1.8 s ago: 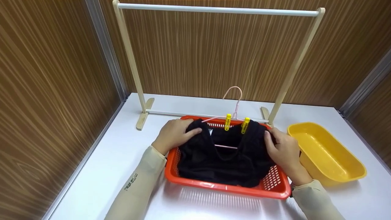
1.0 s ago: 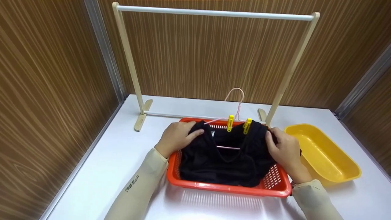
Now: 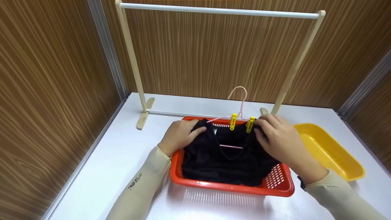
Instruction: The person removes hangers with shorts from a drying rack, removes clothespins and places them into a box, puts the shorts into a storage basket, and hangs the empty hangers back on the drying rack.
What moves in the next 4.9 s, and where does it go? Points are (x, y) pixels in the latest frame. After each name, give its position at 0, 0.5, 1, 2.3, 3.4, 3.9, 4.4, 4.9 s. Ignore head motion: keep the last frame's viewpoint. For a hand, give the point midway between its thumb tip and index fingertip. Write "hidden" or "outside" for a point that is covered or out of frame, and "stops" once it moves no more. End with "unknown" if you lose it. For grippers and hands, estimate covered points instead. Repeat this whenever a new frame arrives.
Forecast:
yellow clothespin: (250, 125) (249, 125) (247, 123) (257, 122) (260, 125) stops
right hand: (258, 125) (253, 123) (247, 121) (262, 123) (267, 126) stops

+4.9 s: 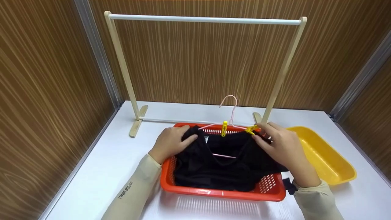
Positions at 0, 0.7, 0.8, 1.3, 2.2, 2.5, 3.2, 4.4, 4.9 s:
pink wire hanger: (231, 124) (231, 125) (230, 125) (231, 127) (231, 130) (232, 131) stops
yellow clothespin: (252, 130) (252, 130) (252, 131) (254, 132) (254, 135) stops
yellow clothespin: (224, 128) (223, 130) (224, 131) (223, 132) (224, 135) stops
left hand: (194, 135) (192, 135) (192, 136) (190, 138) (189, 141) (190, 141) (193, 142) (193, 142) (190, 143)
right hand: (257, 130) (259, 132) (258, 132) (260, 134) (261, 137) (261, 136) (265, 144) stops

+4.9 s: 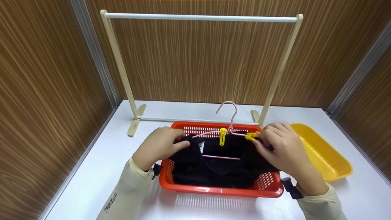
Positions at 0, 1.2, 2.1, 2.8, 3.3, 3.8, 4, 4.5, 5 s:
yellow clothespin: (251, 136) (257, 132) (266, 120) (288, 119) (293, 129) (295, 131) (297, 131) hidden hidden
right hand: (263, 140) (270, 137) (274, 125) (291, 120) (295, 130) (298, 132) (301, 130) (284, 124) (266, 138)

